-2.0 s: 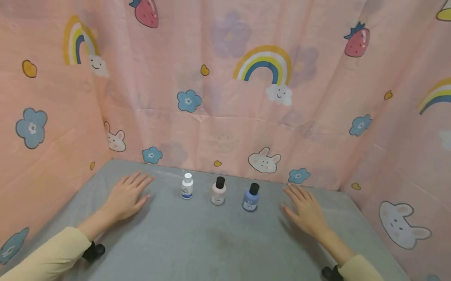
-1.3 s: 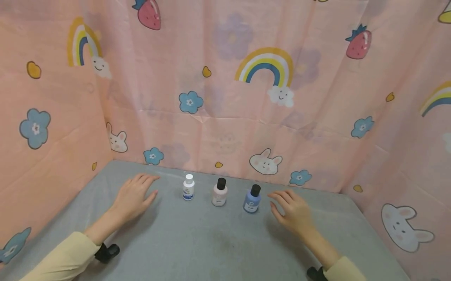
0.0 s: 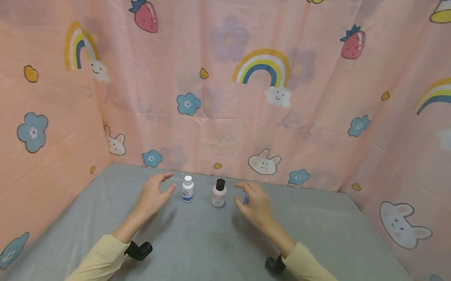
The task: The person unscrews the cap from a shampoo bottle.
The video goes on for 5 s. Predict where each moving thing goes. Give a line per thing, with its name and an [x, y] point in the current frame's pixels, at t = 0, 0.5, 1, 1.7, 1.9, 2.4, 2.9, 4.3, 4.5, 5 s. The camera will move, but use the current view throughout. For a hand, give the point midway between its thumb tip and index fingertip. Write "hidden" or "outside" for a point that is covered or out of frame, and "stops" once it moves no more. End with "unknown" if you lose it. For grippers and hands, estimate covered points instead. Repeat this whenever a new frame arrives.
left hand: [182, 180] [183, 179] [184, 179] [186, 181] [187, 182] [192, 184] [195, 185] [195, 188] [192, 187] [190, 186]
right hand: [241, 190] [226, 186] [216, 183] [204, 177] [203, 176] [198, 175] [197, 174] [192, 178] stops

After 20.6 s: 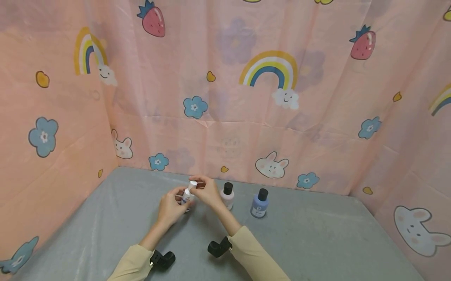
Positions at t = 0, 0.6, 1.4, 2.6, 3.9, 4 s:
left hand: [198, 194] [196, 194] [196, 194] [191, 191] [188, 188] [188, 188]

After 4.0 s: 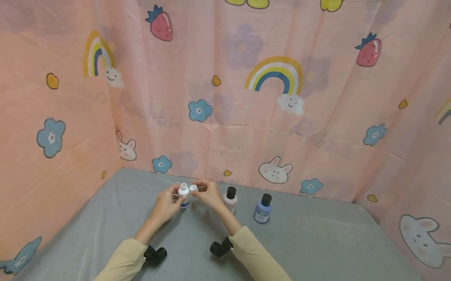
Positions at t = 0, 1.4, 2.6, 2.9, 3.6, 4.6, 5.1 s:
white bottle cap: [194, 189] [194, 200] [196, 204] stops
left hand: [191, 191] [190, 193] [187, 204] [193, 209] [212, 211] [230, 200] [235, 199]
right hand: [198, 187] [200, 199] [203, 201] [204, 200] [219, 201] [240, 192] [239, 189]

